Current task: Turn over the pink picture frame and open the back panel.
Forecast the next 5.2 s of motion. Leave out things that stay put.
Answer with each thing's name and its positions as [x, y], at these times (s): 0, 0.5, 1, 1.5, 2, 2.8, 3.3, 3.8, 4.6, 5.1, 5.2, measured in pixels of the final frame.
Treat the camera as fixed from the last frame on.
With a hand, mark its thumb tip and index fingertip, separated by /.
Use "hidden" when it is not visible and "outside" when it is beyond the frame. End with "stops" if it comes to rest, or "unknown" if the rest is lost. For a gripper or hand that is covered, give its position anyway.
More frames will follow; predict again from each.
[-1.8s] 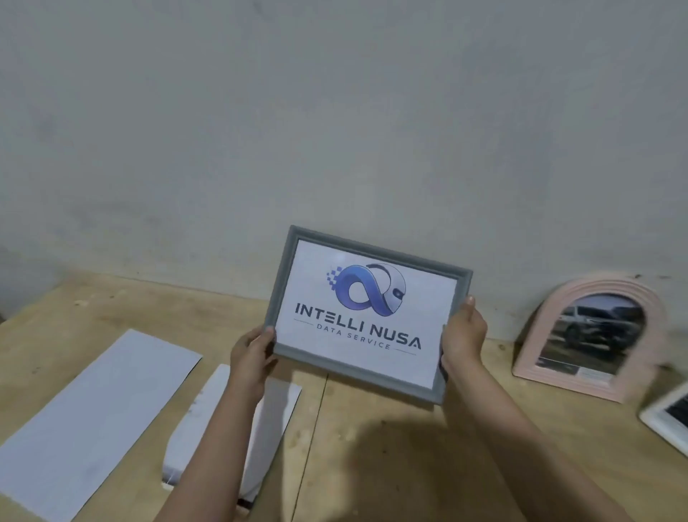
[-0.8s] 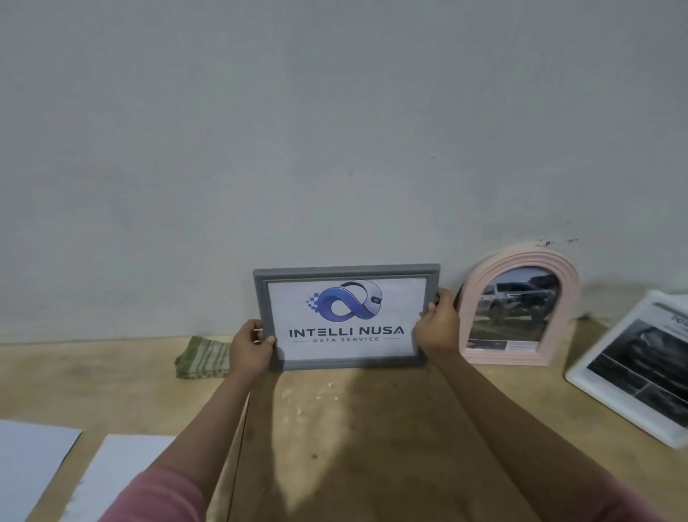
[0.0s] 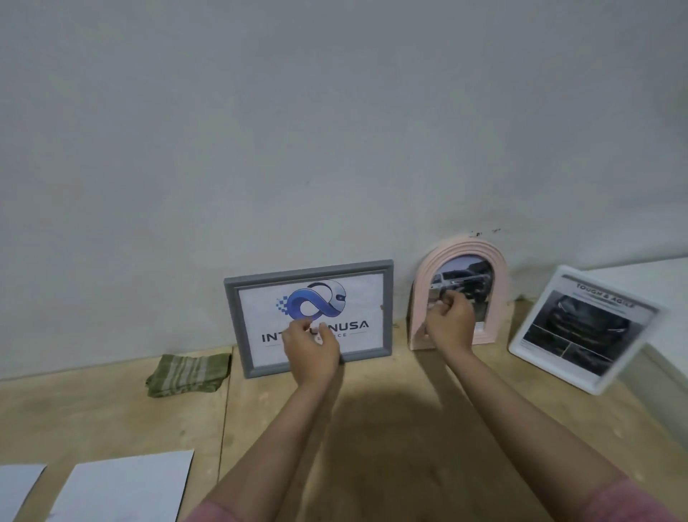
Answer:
pink arched picture frame: [460, 293] [458, 292] [469, 299] [505, 355] [459, 451] [449, 474] [450, 474] [456, 472] [464, 440] [480, 432] [480, 434]
brown arched back panel: hidden hidden hidden hidden [461, 447] [449, 473] [449, 472] [453, 470] [459, 437] [472, 428] [473, 430]
brochure cutout with silver truck and dashboard pictures: [462, 286] [462, 292] [474, 298] hidden hidden hidden hidden hidden hidden hidden hidden
left hand: [321, 323]/[311, 320] [431, 291]/[414, 281] [423, 300]/[419, 289] [431, 314]/[441, 342] [393, 464]/[397, 465] outside/[384, 486] outside/[378, 478] [437, 513]/[374, 486] [382, 457]/[396, 447] [395, 442]/[411, 426] [396, 442]/[409, 427]
right hand: [441, 303]/[444, 294] [500, 289]/[500, 281] [520, 291]/[513, 297] [551, 374]/[541, 371] [509, 483]/[513, 450] [518, 481]/[515, 465] [503, 471]/[507, 457] [523, 493]/[508, 458] [513, 413]/[503, 431] [533, 405]/[516, 418] [534, 405]/[517, 418]

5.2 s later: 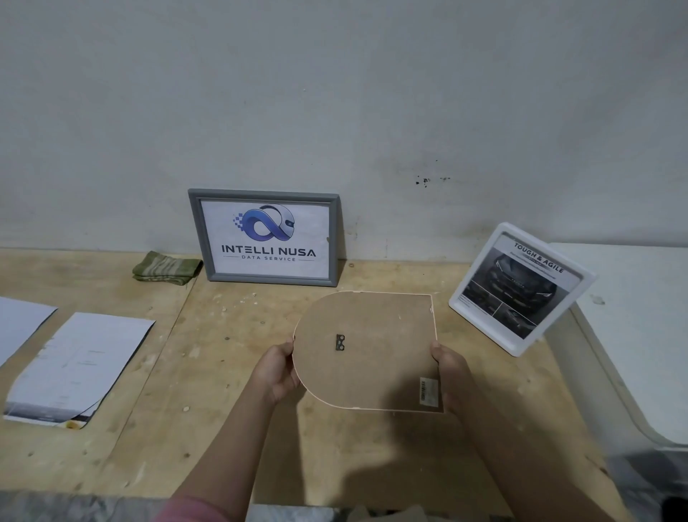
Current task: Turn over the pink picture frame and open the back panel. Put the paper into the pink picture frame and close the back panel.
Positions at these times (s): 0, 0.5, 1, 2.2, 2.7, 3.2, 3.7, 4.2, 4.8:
pink arched picture frame: [368, 352] [372, 363] [360, 375] [359, 392] stops
brown arched back panel: [368, 351] [372, 360] [359, 372] [348, 369] [358, 367] [489, 410] [516, 422] [521, 420] [521, 420]
left hand: [297, 344]/[310, 334] [295, 339]/[302, 343] [291, 359]/[290, 366] [280, 363]/[277, 372] [295, 361]/[290, 369] [414, 400]/[416, 406] [480, 443]/[469, 437] [469, 431]/[456, 416] [350, 401]/[318, 384]
right hand: [433, 344]/[416, 353] [432, 352]/[418, 369] [421, 361]/[413, 377] [409, 363]/[408, 357] [429, 364]/[424, 357] [569, 426]/[565, 416] [559, 453]/[568, 435] [532, 450]/[529, 422] [401, 380]/[403, 348]

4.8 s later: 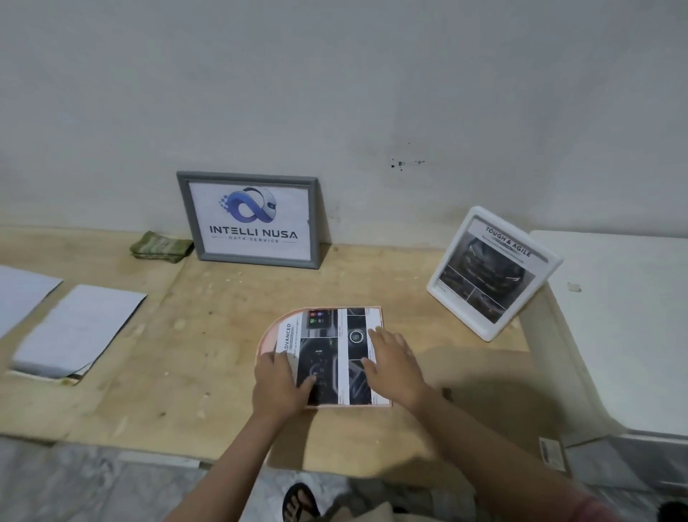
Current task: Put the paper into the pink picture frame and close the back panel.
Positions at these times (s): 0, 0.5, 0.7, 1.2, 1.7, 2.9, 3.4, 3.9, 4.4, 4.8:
brochure cutout with silver truck and dashboard pictures: [331, 356] [332, 357] [336, 359] [334, 348] [315, 333] [4, 327] [14, 323] [17, 312] stops
dark truck photo with white back: [79, 330] [79, 330] [79, 330] [79, 330] [79, 330] [79, 330] [79, 330] [79, 330] outside outside
left hand: [314, 372]/[286, 356] [308, 369]/[279, 348] [295, 357]/[278, 345] [280, 335]/[283, 337] [248, 336]/[251, 343] outside outside [36, 352]/[9, 357] [33, 364]/[14, 356] [39, 362]/[16, 358]
right hand: [364, 355]/[370, 326] [349, 367]/[363, 315] [348, 368]/[363, 308] [357, 325]/[373, 313] [347, 297]/[348, 300] [4, 285]/[3, 274] [23, 281]/[31, 270] [91, 302]/[112, 284] [100, 310]/[106, 290] [95, 303]/[92, 285]

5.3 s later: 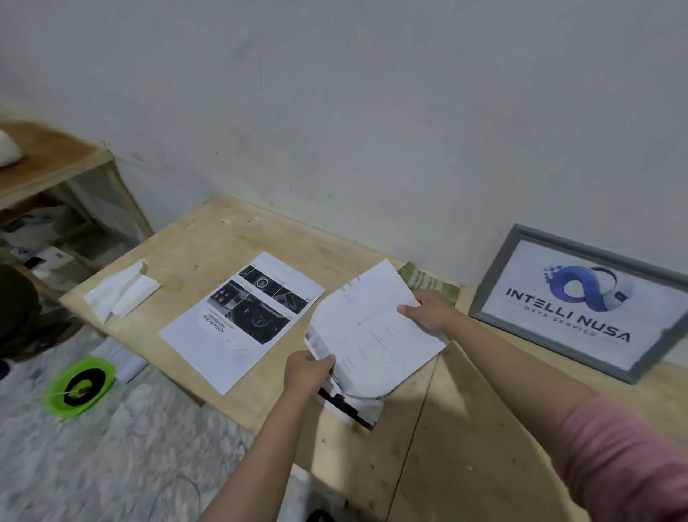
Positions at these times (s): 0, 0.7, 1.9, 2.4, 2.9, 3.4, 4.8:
dark truck photo with white back: [373, 329] [662, 477] outside outside outside stops
left hand: [332, 357]/[318, 366] [557, 443]/[569, 453] [627, 511]/[625, 509] outside/[658, 490] outside outside outside
right hand: [399, 305]/[398, 306] outside outside outside outside outside outside

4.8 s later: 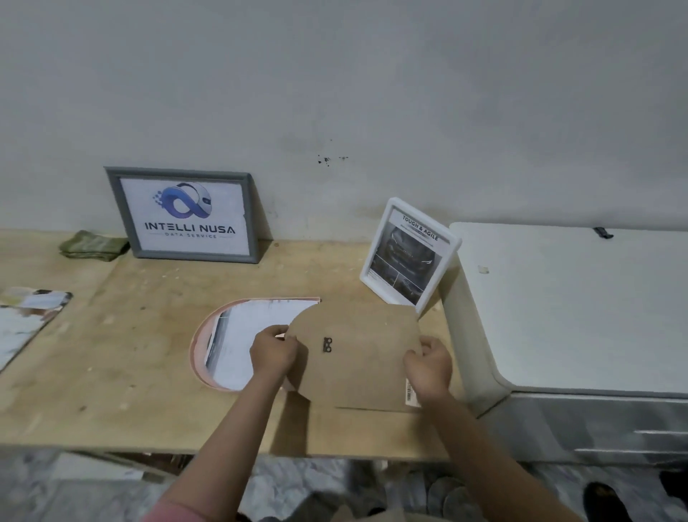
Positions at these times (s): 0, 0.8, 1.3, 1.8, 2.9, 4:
pink arched picture frame: [253, 344] [253, 344] [253, 344] [258, 344] [261, 330] [257, 325]
brown arched back panel: [355, 355] [246, 341] [249, 339] [252, 341] [255, 327] [250, 321]
left hand: [289, 336]/[289, 330] [228, 347]/[205, 342] [231, 350]/[201, 332] [211, 357]/[193, 347] [207, 321]/[193, 326] [218, 315]/[205, 318]
right hand: [409, 357]/[409, 341] [298, 353]/[311, 334] [298, 361]/[312, 340] [299, 368]/[316, 347] [310, 321]/[313, 333] [312, 265]/[323, 284]

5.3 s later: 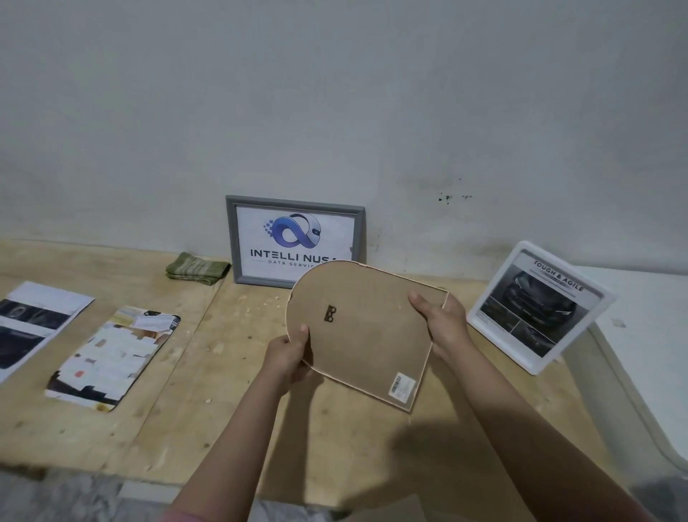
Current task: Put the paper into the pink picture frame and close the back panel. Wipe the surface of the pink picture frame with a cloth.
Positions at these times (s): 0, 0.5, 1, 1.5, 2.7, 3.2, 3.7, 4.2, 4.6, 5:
pink arched picture frame: [363, 332] [378, 313] [384, 322] [396, 356] [234, 335] [87, 319] [102, 302] [100, 276] [128, 275] [115, 263]
brown arched back panel: [363, 330] [378, 322] hidden hidden hidden hidden hidden hidden hidden hidden
dark truck photo with white back: hidden hidden [382, 317] [395, 354] [233, 331] [88, 317] [102, 300] [100, 270] [128, 279] [114, 257]
green striped cloth: [197, 269] [197, 269] [197, 269] [197, 269] [197, 269] [199, 267] [113, 238] [103, 328] [141, 233] [140, 289]
left hand: [306, 325]/[311, 344] [306, 317]/[323, 318] [326, 290]/[338, 290] [387, 300]/[377, 291] [167, 324]/[199, 328] [18, 310]/[55, 319] [31, 289]/[69, 297] [33, 264]/[68, 269] [72, 257]/[89, 258] [55, 255]/[76, 255]
right hand: [408, 294]/[421, 298] [420, 322]/[433, 303] [455, 330]/[443, 295] [427, 310]/[423, 321] [303, 287]/[297, 289] [199, 282]/[190, 260] [131, 240]/[111, 217] [110, 325]/[93, 328] [161, 254]/[121, 231] [146, 304]/[126, 276]

